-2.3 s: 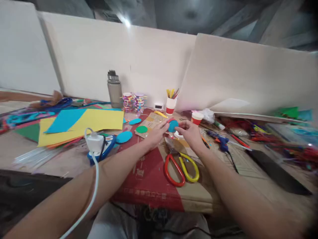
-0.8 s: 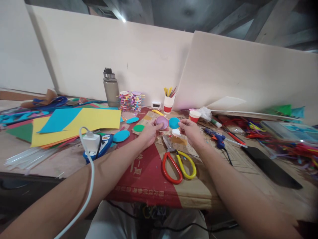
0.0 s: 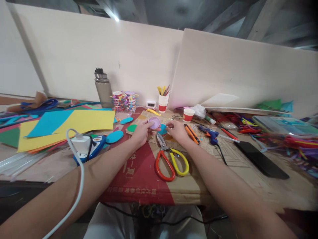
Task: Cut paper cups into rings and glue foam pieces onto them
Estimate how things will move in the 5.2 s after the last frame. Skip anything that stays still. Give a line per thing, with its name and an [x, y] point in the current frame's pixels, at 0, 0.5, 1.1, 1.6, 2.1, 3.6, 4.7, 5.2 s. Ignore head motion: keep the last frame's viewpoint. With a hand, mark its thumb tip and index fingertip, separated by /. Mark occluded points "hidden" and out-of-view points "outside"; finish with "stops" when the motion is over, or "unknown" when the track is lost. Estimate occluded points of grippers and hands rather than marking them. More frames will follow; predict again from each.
paper cup ring with purple inside: [155, 123] [151, 122] [153, 125] [154, 129] [152, 129] [150, 130] hidden [150, 133]
white paper cup bottom ring: [170, 131] [170, 131] [171, 123] [170, 130] stops
left hand: [155, 122]/[156, 121] [153, 121]/[152, 120] [156, 124]/[154, 123] [153, 129]/[152, 123] [151, 130]/[150, 125] [149, 130]/[148, 125] [157, 104]/[155, 102] [155, 95]/[153, 90]
right hand: [167, 129]/[165, 127] [172, 122]/[171, 121] [171, 125]/[169, 123] [170, 128]/[169, 125] [172, 106]/[171, 108] [165, 87]/[163, 89] [165, 89]/[162, 90] [161, 90]/[160, 85]

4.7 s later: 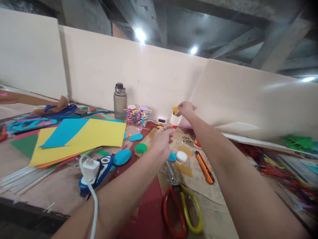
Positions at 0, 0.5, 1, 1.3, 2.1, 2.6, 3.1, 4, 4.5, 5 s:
yellow foam strip: hidden hidden hidden hidden hidden hidden [178, 108] [191, 86] [196, 103] [196, 135]
left hand: [174, 130]/[171, 127] [170, 113]/[167, 108] [175, 112]/[176, 111] [175, 112]/[176, 113] [175, 112]/[175, 114] [175, 112]/[176, 113] [175, 113]/[176, 114] [176, 113]/[177, 112] [166, 111]/[166, 104] [178, 126]/[183, 143]
right hand: [180, 109]/[177, 109] [176, 110]/[176, 105] [176, 107]/[175, 109] [180, 105]/[177, 106] [178, 107]/[177, 109] [179, 108]/[177, 107] [177, 106]/[178, 107] [203, 80]/[201, 80] [213, 96]/[210, 101] [206, 133]/[203, 135]

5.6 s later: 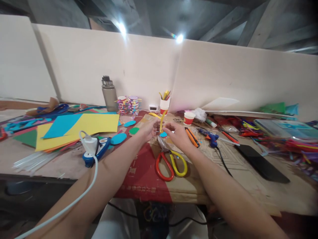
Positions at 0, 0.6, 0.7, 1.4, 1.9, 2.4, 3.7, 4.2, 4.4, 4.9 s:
paper cup ring with purple inside: [150, 133] [150, 133] [150, 133] [150, 133] [150, 133] [150, 133] [150, 133] [153, 132] [153, 132] [152, 127]
yellow foam strip: [162, 121] [168, 128] [170, 124] [154, 127] [166, 140] [176, 131] [124, 135] stops
left hand: [160, 120]/[163, 123] [170, 131]/[170, 132] [170, 133]/[172, 134] [157, 121]/[160, 122] [173, 131]/[174, 136] [179, 135]/[176, 147] [182, 146]/[180, 153] [157, 134]/[153, 131] [155, 137]/[152, 133] [155, 132]/[151, 124]
right hand: [163, 129]/[163, 131] [170, 124]/[171, 126] [170, 123]/[172, 125] [166, 125]/[166, 127] [169, 124]/[171, 125] [175, 122]/[181, 120] [164, 122]/[166, 122] [171, 134]/[173, 126] [171, 131]/[171, 129] [173, 132]/[173, 132]

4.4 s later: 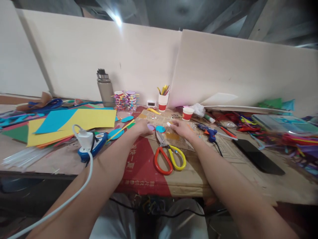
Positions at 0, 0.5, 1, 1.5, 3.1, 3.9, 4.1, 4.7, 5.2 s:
paper cup ring with purple inside: [151, 127] [149, 122] [154, 118] [148, 112] hidden [142, 117] stops
blue foam circle: [160, 129] [160, 129] [160, 129] [160, 129] [160, 129] [162, 127] [174, 123] [173, 126] [172, 129]
scissors with red and yellow handles: [167, 152] [167, 152] [167, 152] [167, 152] [182, 135] [183, 133] stops
left hand: [154, 132]/[150, 128] [153, 127]/[149, 119] [159, 124]/[155, 113] [154, 116]/[150, 107] unknown
right hand: [170, 126]/[169, 124] [172, 127]/[172, 127] [171, 126]/[174, 118] [170, 125]/[171, 122] [182, 133]/[185, 131] [160, 129]/[165, 124] [171, 126]/[176, 122] [158, 128]/[163, 131] [154, 147]/[157, 144]

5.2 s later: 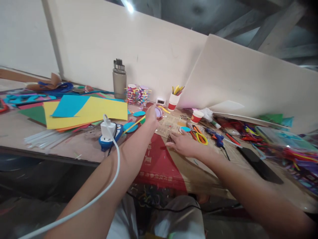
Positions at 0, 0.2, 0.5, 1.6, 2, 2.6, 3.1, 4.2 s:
paper cup ring with purple inside: [158, 113] [159, 112] [158, 112] [154, 110] [149, 108] [148, 107] [142, 101] [148, 104]
left hand: [159, 104]/[159, 104] [159, 104]/[160, 104] [159, 103]/[159, 104] [153, 102]/[155, 102] [146, 101]/[148, 100] [144, 100]/[146, 98] [139, 91]/[141, 92] [142, 91]/[146, 94]
right hand: [167, 143]/[169, 141] [183, 148]/[180, 139] [173, 167]/[170, 148] [170, 121]/[170, 119] unknown

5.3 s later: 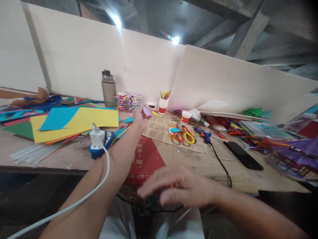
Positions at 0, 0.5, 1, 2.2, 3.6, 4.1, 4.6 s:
paper cup ring with purple inside: [146, 112] [149, 115] [158, 123] hidden [157, 116] stops
blue foam circle: [174, 130] [174, 130] [174, 130] [165, 122] [163, 134] stops
scissors with red and yellow handles: [183, 135] [183, 135] [183, 135] hidden [181, 136] [181, 136] [182, 121]
left hand: [145, 105]/[146, 105] [144, 107]/[150, 109] [155, 115]/[162, 118] [159, 116]/[165, 119] [155, 112]/[160, 110] [154, 113]/[160, 113] [153, 110]/[159, 110]
right hand: [159, 204]/[135, 199] [157, 131]/[151, 138] [183, 116]/[180, 116] [165, 126]/[166, 116] [179, 131]/[183, 132] [180, 136]/[181, 133] [174, 123]/[174, 121]

